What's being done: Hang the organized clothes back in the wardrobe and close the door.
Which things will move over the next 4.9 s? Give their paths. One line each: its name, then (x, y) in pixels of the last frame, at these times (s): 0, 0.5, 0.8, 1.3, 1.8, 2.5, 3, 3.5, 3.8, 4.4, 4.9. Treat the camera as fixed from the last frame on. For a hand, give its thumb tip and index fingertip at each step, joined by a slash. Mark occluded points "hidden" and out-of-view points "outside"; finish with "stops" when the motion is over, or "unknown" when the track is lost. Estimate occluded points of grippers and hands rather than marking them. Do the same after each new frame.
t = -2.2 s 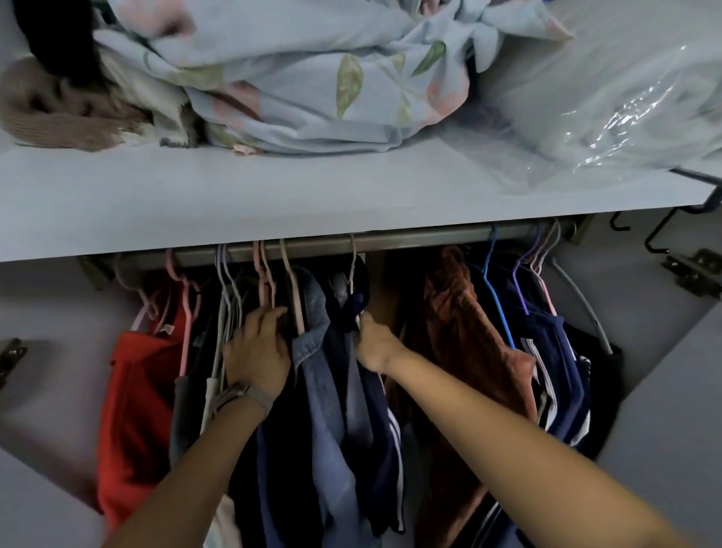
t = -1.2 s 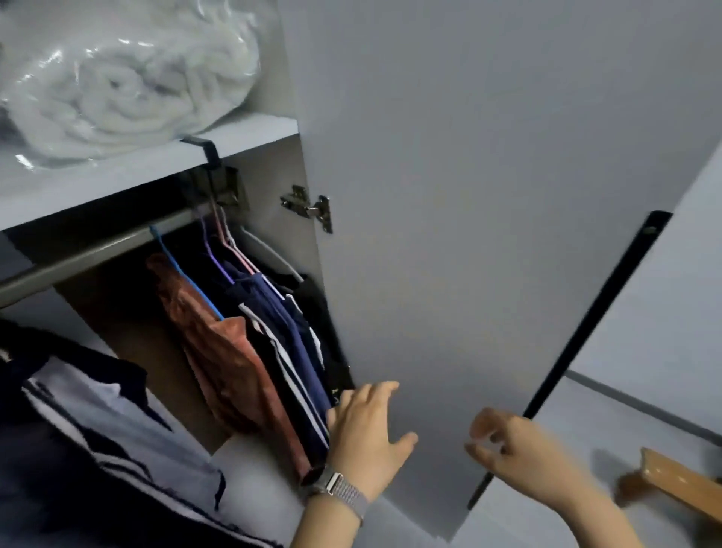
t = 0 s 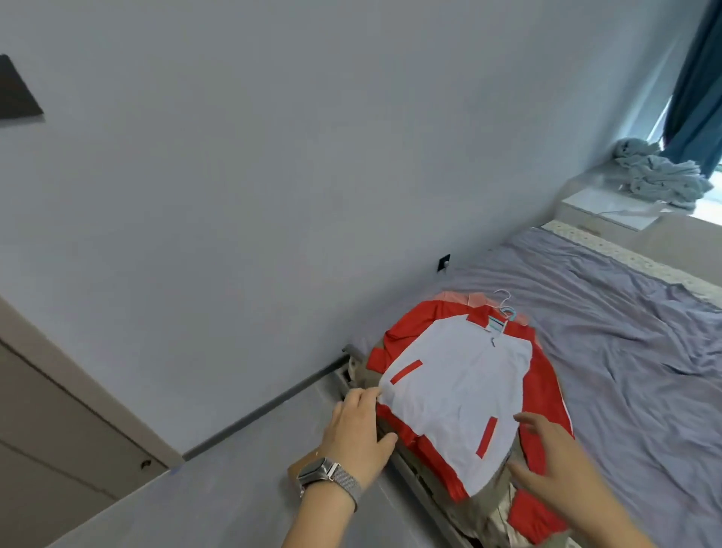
red and white jacket on blue hanger: (463, 395) (463, 395) (463, 395) (463, 395) (468, 394) (457, 392) (463, 396) (461, 384) (464, 380) (489, 374) (467, 382)
khaki jacket on white hanger: (479, 508) (479, 508) (479, 508) (479, 508) (479, 508) (479, 508) (483, 333) (508, 316) (504, 304) (528, 292) (482, 269)
left hand: (402, 424)/(387, 380) (486, 331)/(478, 307) (486, 306)/(481, 287) (464, 317)/(465, 309) (450, 330)/(453, 324) (481, 330)/(466, 329) (488, 323)/(468, 329) (495, 319)/(480, 319) (508, 322)/(494, 319) (514, 310)/(516, 286) (469, 290)/(470, 282)
right hand: (504, 469)/(507, 419) (560, 370)/(566, 344) (566, 340)/(572, 322) (510, 356)/(513, 348) (509, 339)/(528, 339) (517, 335)/(515, 356) (500, 332)/(503, 338) (521, 339)/(518, 332) (517, 334)/(519, 324) (529, 316)/(528, 311) (481, 288)/(477, 294)

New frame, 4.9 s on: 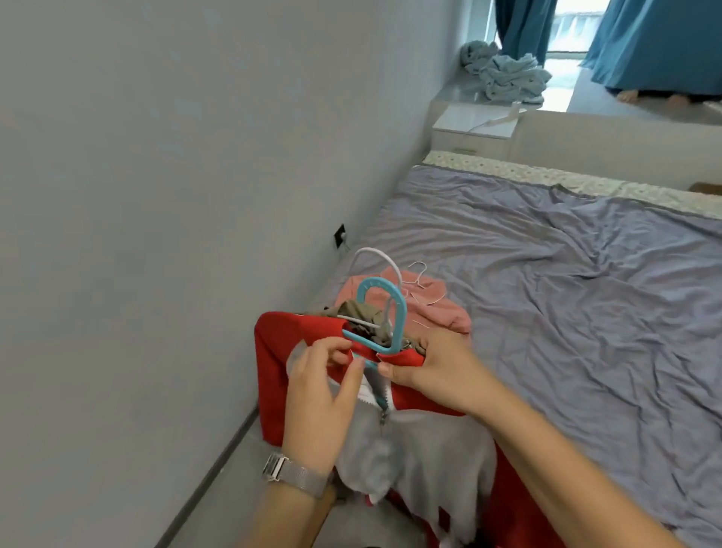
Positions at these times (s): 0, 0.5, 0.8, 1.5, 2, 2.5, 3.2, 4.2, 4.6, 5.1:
red and white jacket on blue hanger: (406, 446) outside outside hidden hidden hidden hidden hidden hidden hidden
khaki jacket on white hanger: (367, 319) (270, 507) hidden hidden hidden hidden hidden hidden hidden hidden
left hand: (361, 360)/(357, 346) (326, 502)/(350, 498) outside unknown
right hand: (375, 366)/(375, 355) (355, 516)/(368, 514) outside unknown

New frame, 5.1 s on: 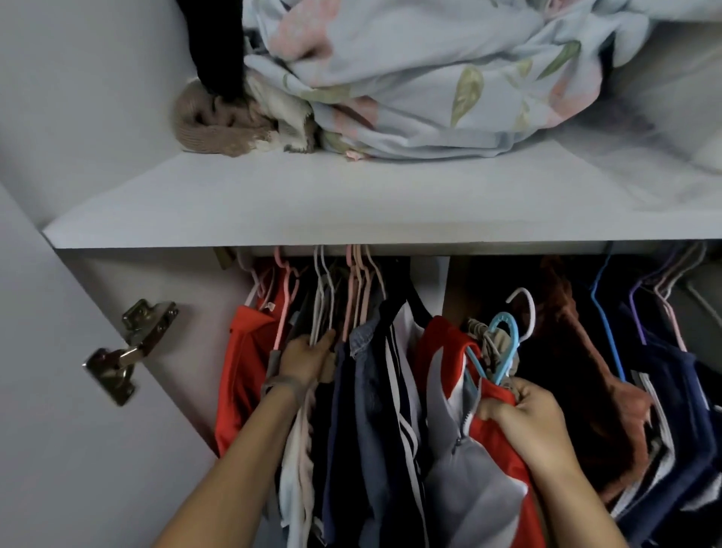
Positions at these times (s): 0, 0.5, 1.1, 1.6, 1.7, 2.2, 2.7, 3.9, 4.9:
red and white jacket on blue hanger: (474, 469) (476, 471) (482, 470) (481, 482) (483, 478) (454, 470) (416, 441) (368, 403) (377, 381)
khaki jacket on white hanger: (492, 348) (491, 341) (496, 337) (490, 343) (494, 337) (460, 331) (460, 449) (446, 403) (418, 401)
bunch of assorted tops on hangers: (327, 429) (311, 433) (309, 434) (308, 426) (302, 425) (293, 404) stops
left hand: (332, 329)/(330, 349) (313, 342)/(273, 338) (299, 317)/(293, 331) (379, 313)/(381, 309) (360, 325)/(358, 304) (465, 398)/(456, 402) (434, 400)/(423, 391) (356, 335)/(359, 341) (377, 355)/(353, 324)
right hand: (479, 410)/(483, 410) (479, 406)/(486, 403) (482, 400)/(492, 402) (476, 409)/(493, 408) (484, 401)/(498, 402) (447, 384)/(460, 389) (394, 344)/(393, 335) (407, 268)/(408, 298) (440, 363)/(436, 353)

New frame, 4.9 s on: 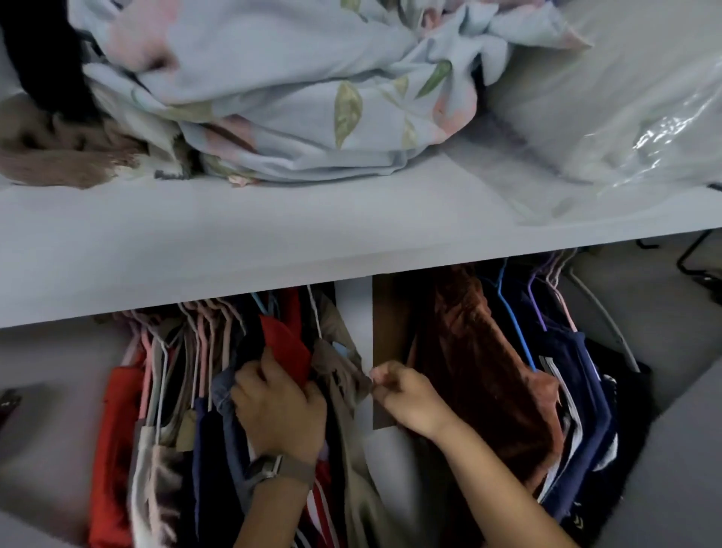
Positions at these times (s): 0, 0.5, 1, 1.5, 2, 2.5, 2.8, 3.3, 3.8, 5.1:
red and white jacket on blue hanger: (305, 424) (284, 405) stops
khaki jacket on white hanger: (352, 435) (339, 417) stops
left hand: (304, 391)/(273, 361) (588, 517)/(577, 450) unknown
right hand: (372, 385)/(367, 374) outside unknown

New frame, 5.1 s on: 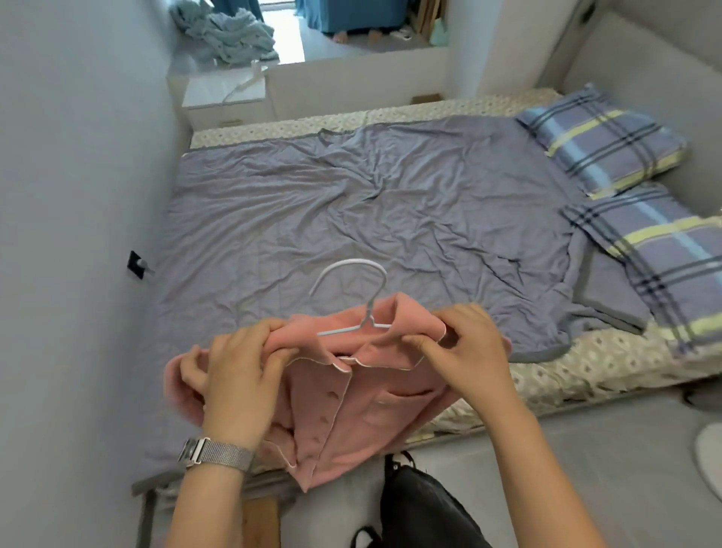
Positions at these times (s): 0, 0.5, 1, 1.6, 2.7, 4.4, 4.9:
pink pajama shirt on white hanger: (344, 395) (687, 413) outside outside hidden hidden hidden
left hand: (292, 347)/(295, 331) outside/(703, 323) outside unknown
right hand: (404, 336)/(417, 330) outside outside unknown

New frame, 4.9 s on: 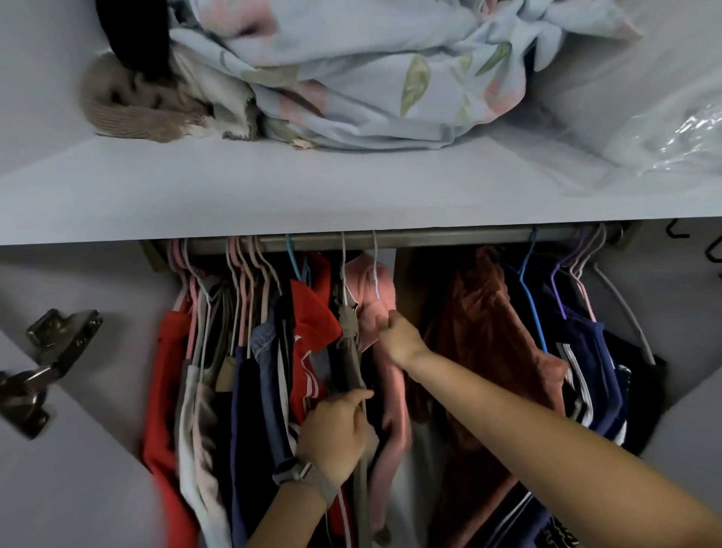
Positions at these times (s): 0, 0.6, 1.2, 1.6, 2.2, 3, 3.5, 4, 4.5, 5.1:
red and white jacket on blue hanger: (310, 373) (326, 388) (316, 388) (309, 388) (315, 397) (329, 410) stops
khaki jacket on white hanger: (357, 407) (347, 413) (339, 414) (337, 426) stops
pink pajama shirt on white hanger: (384, 390) (373, 404) stops
bunch of assorted tops on hangers: (226, 418) (226, 418) (222, 426) (215, 414) (220, 434) (226, 429) stops
rust-brown velvet pants on blue hanger: (491, 367) (491, 367) (491, 367) (491, 367) (527, 398) (518, 394) (518, 394) (518, 394) (518, 394) hidden
white wardrobe door with black handle: (688, 441) (688, 441) (688, 441) (688, 441) (688, 441) (688, 441) (688, 441) (688, 441) outside (560, 214)
left hand: (357, 401)/(374, 380) (327, 344)/(313, 319) (311, 363)/(301, 339) (298, 364)/(292, 336) (303, 362)/(291, 337) (452, 473)/(452, 411) outside/(691, 540) unknown
right hand: (381, 318)/(383, 320) (345, 351)/(361, 328) (338, 361)/(347, 327) (449, 323)/(457, 295) (574, 328)/(559, 293) (561, 501)/(553, 475) outside unknown

